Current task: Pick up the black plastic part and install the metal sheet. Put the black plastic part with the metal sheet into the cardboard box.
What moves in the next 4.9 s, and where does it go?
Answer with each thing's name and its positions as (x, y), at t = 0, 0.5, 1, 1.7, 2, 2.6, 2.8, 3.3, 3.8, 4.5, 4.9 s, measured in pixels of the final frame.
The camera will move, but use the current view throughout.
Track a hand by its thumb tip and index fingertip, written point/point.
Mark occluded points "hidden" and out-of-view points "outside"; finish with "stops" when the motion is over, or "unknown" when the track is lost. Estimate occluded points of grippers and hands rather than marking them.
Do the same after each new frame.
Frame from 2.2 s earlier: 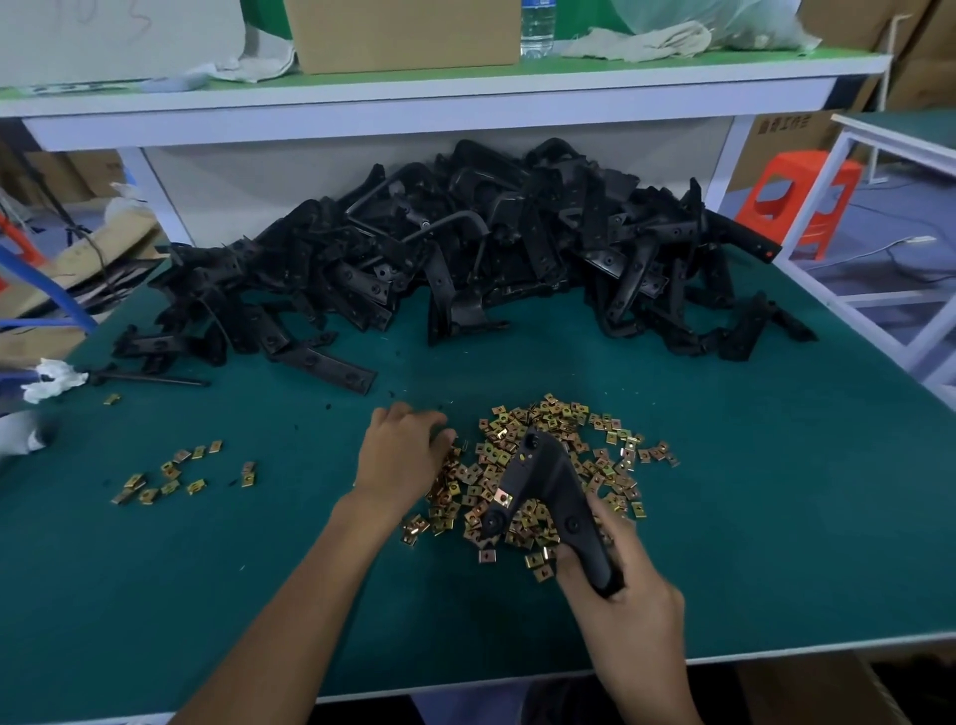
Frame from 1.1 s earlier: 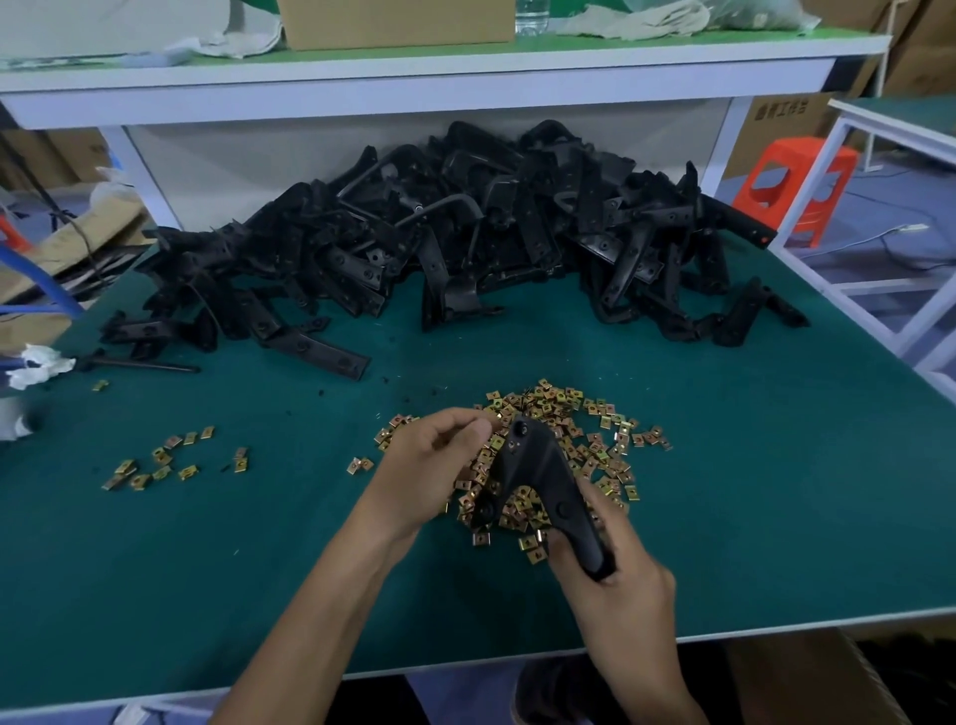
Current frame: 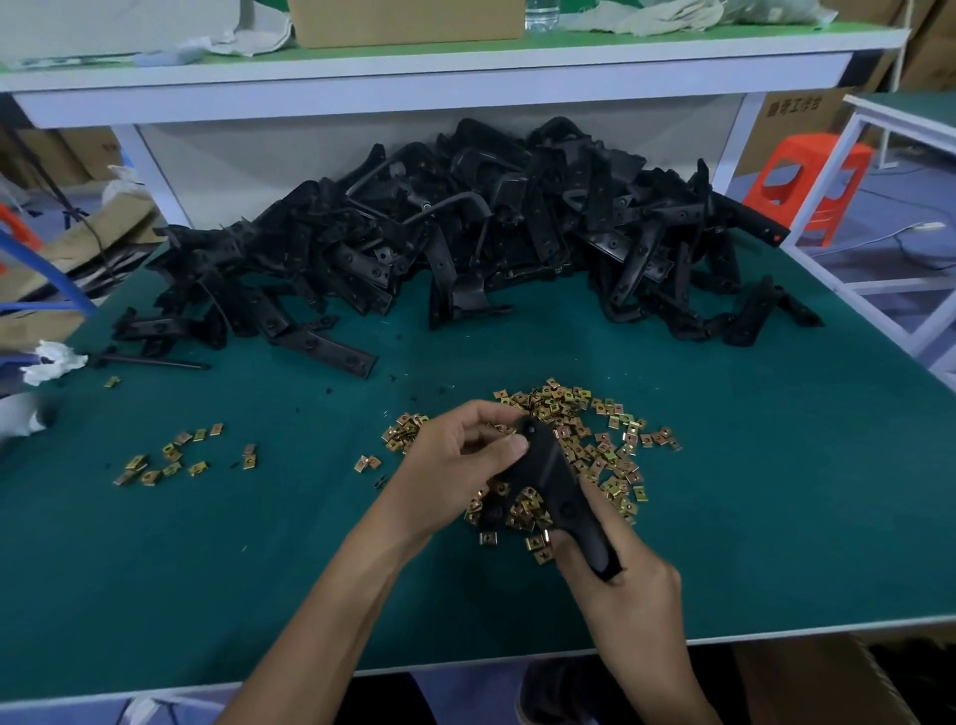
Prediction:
black angled plastic part: (556, 481) (722, 602) outside hidden hidden hidden hidden hidden hidden hidden hidden
black angled plastic part: (326, 353) (326, 353) (326, 353) (326, 353) (320, 327) (660, 435) (671, 451) (623, 459) (616, 468) stops
small brass metal clip: (518, 433) (747, 518) hidden hidden hidden hidden hidden hidden hidden hidden hidden
left hand: (517, 440)/(524, 422) (697, 542)/(716, 512) (851, 718)/(883, 659) (374, 381)/(361, 356) (376, 371)/(358, 370) (620, 571)/(611, 550) (494, 444)/(498, 437) (451, 403)/(449, 406) (503, 441)/(514, 437) (503, 446)/(528, 436) (518, 455)/(524, 434)
right hand: (552, 541)/(571, 476) (696, 664)/(720, 628) outside (616, 529)/(606, 517) (607, 538)/(602, 521) (606, 487)/(575, 478) (661, 498)/(665, 476) (613, 523)/(623, 479) (600, 526)/(612, 485) stops

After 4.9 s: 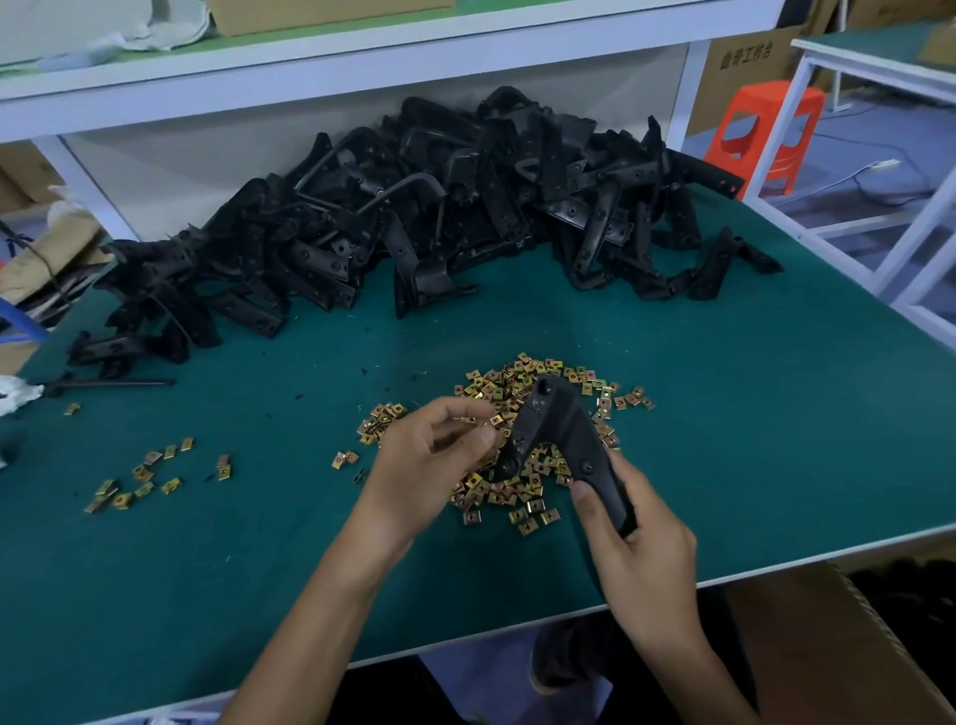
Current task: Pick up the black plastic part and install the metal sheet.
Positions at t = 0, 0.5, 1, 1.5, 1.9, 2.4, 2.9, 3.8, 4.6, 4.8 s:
small brass metal clip: (494, 422) (498, 427) (501, 432) (500, 453) (513, 444) (510, 447) (508, 451) stops
small brass metal clip: hidden hidden hidden hidden hidden hidden (480, 390) (505, 406) (489, 396) (506, 406)
left hand: (490, 432)/(493, 410) (486, 429)/(500, 419) (487, 433)/(510, 415) (496, 449)/(498, 408) (437, 398)/(450, 393) (437, 399)/(443, 403) (477, 403)/(489, 381) (496, 412)/(503, 403) (484, 409)/(506, 389) (495, 412)/(506, 401)

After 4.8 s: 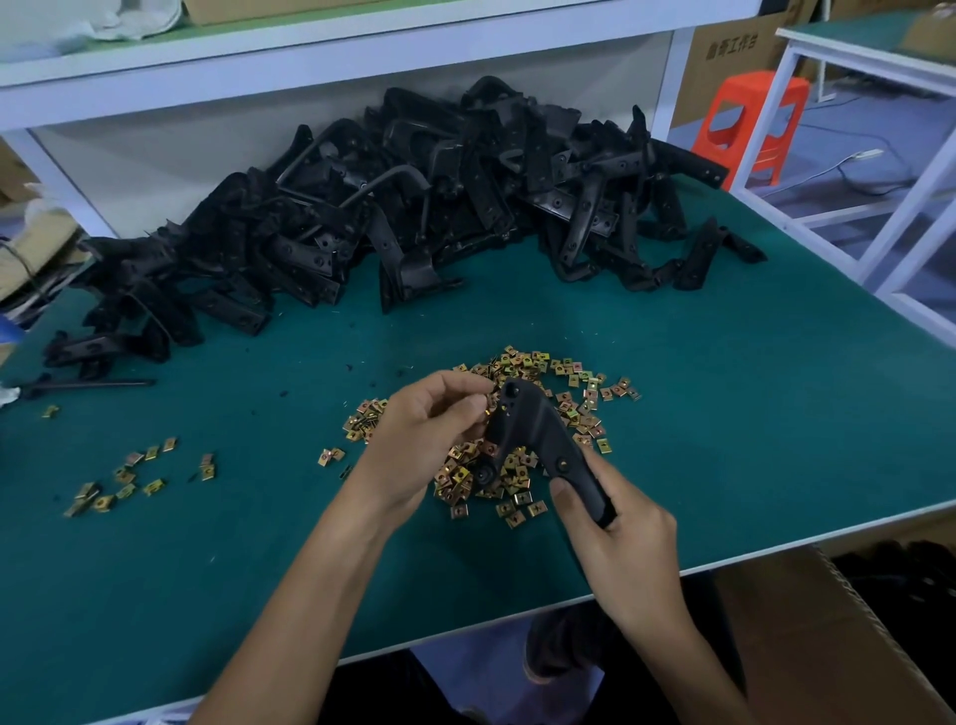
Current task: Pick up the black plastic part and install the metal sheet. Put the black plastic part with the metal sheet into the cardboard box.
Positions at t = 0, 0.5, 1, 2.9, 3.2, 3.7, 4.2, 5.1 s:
black angled plastic part: (548, 437) (538, 445) (575, 427) hidden hidden hidden hidden hidden
small brass metal clip: (488, 448) (482, 460) (516, 429) hidden hidden hidden hidden hidden
small brass metal clip: (491, 399) (496, 414) (537, 389) hidden hidden hidden hidden hidden
left hand: (480, 405)/(491, 394) (491, 411)/(493, 372) (488, 384)/(507, 375) unknown
right hand: (559, 486)/(562, 447) (553, 490)/(548, 447) (580, 471)/(579, 448) unknown

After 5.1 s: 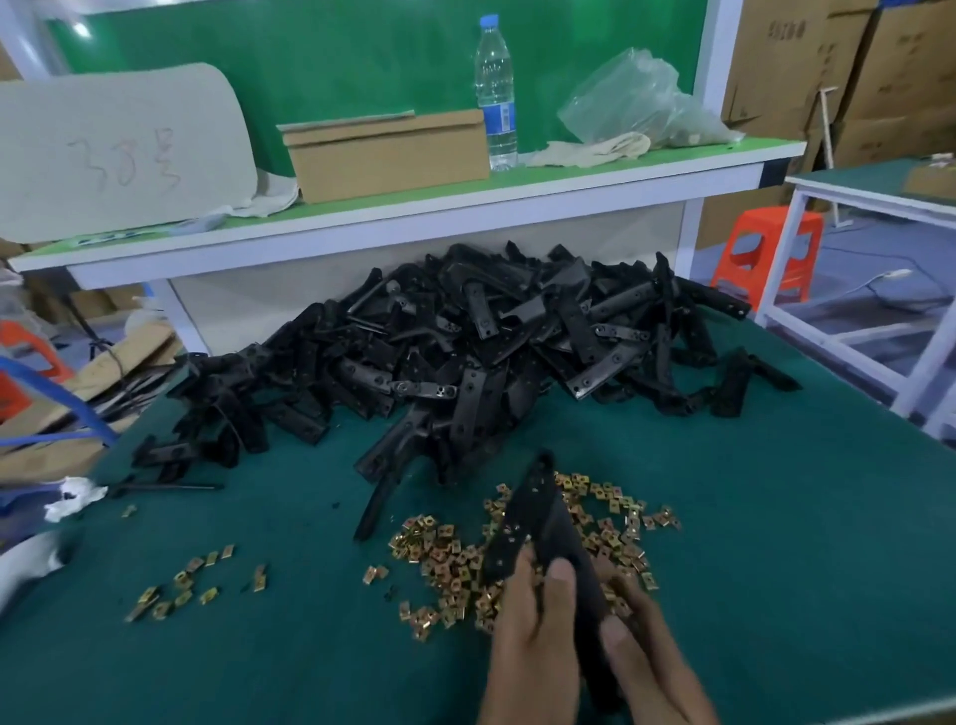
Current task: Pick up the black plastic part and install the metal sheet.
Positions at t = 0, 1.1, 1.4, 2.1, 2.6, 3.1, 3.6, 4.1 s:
black angled plastic part: (556, 541) (630, 537) (630, 539) (630, 539) (566, 468) (598, 495) (611, 553) (597, 561)
small brass metal clip: hidden hidden hidden (488, 512) (516, 531) (499, 557) (517, 533) (531, 538)
left hand: (558, 551)/(546, 532) (513, 514)/(516, 515) (513, 510)/(511, 506) (481, 515)/(501, 516) (504, 527)/(530, 530) (494, 559)/(506, 548) (508, 533)/(515, 526) (525, 542)/(536, 536)
right hand: (587, 621)/(580, 582) (636, 594)/(643, 568) (635, 595)/(641, 568) (638, 593)/(641, 572) (525, 538)/(551, 529) (580, 550)/(587, 556) (594, 606)/(602, 610) (604, 606)/(597, 623)

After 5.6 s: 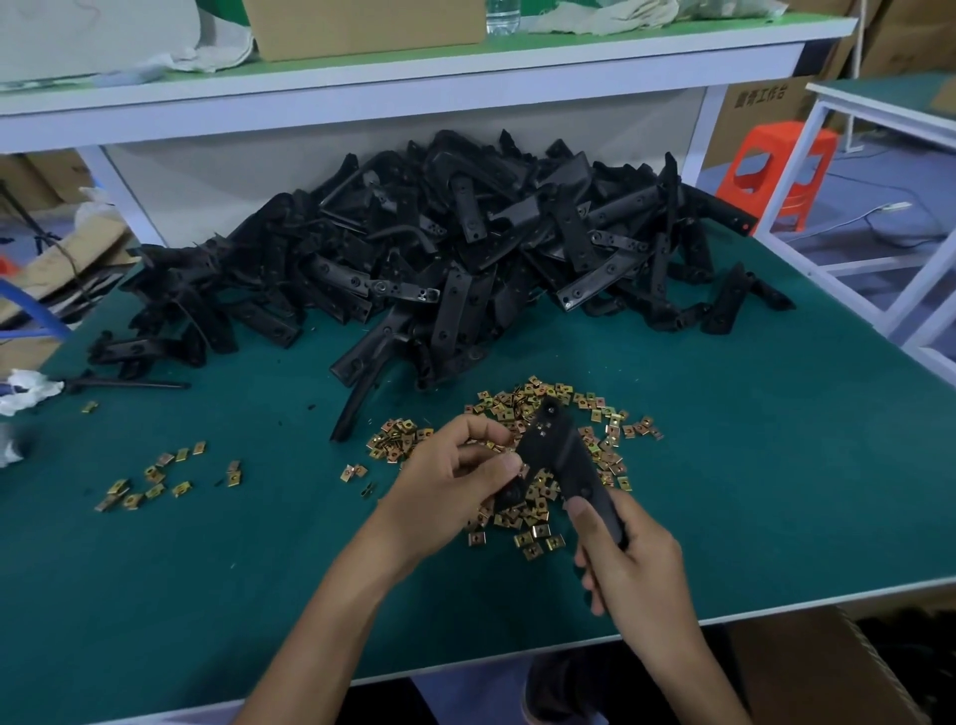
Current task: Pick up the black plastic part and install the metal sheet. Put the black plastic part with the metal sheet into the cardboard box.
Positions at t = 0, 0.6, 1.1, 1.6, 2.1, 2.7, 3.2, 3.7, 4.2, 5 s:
black angled plastic part: (571, 462) (578, 454) (576, 456) (574, 459) (569, 460) (566, 459) (633, 470) outside hidden hidden
small brass metal clip: (521, 466) (524, 458) (523, 459) (520, 460) (514, 467) (515, 471) (573, 449) outside hidden hidden
small brass metal clip: hidden hidden hidden (505, 414) (525, 412) (540, 427) (604, 412) outside hidden hidden
left hand: (510, 454)/(511, 442) (461, 402)/(464, 407) (467, 411)/(468, 410) (499, 419)/(504, 411) (514, 415)/(532, 400) (538, 420)/(548, 391) (588, 472)/(582, 420) (657, 586)/(672, 538) (543, 501)/(558, 494) (369, 278)/(366, 279)
right hand: (575, 505)/(569, 520) (580, 503)/(574, 518) (576, 500)/(574, 519) (575, 505)/(574, 521) (572, 506)/(576, 529) (567, 505)/(576, 532) (635, 503)/(621, 502) outside (935, 702)/(950, 678) (624, 529)/(615, 514)

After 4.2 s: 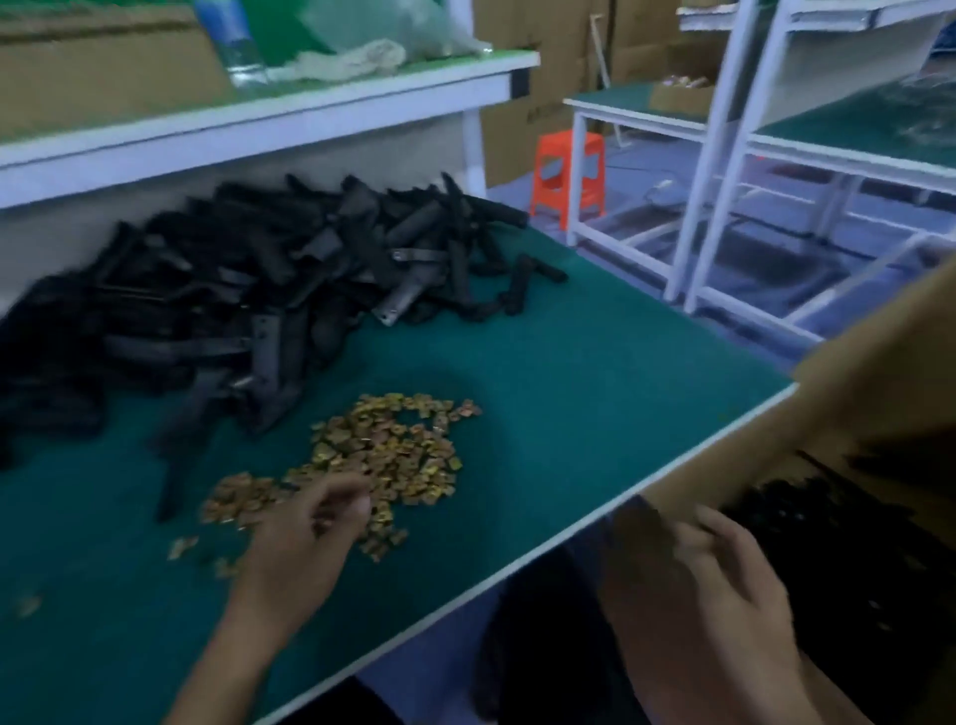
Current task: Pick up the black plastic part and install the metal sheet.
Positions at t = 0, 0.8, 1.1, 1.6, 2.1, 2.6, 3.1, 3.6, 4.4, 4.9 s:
black angled plastic part: hidden (164, 356) (135, 343) (372, 487) (413, 443) (398, 452) (382, 461) (382, 467) stops
small brass metal clip: hidden hidden hidden hidden hidden hidden (296, 459) (298, 465) (307, 485) (328, 498)
left hand: (365, 502)/(375, 490) (130, 343)/(131, 345) (82, 342)/(91, 350) (300, 480)/(319, 460) (277, 468)/(284, 456) (275, 465)/(279, 452) (293, 460)/(299, 451) (291, 471)/(297, 454) (302, 487)/(306, 480) (325, 495)/(325, 498)
right hand: (678, 540)/(682, 518) (448, 501)/(433, 490) (447, 505)/(430, 495) (391, 515)/(396, 436) (389, 497)/(419, 447) (385, 512)/(403, 464) (376, 526)/(386, 468) (378, 531)/(392, 472) (378, 529)/(389, 457) (381, 535)/(389, 461)

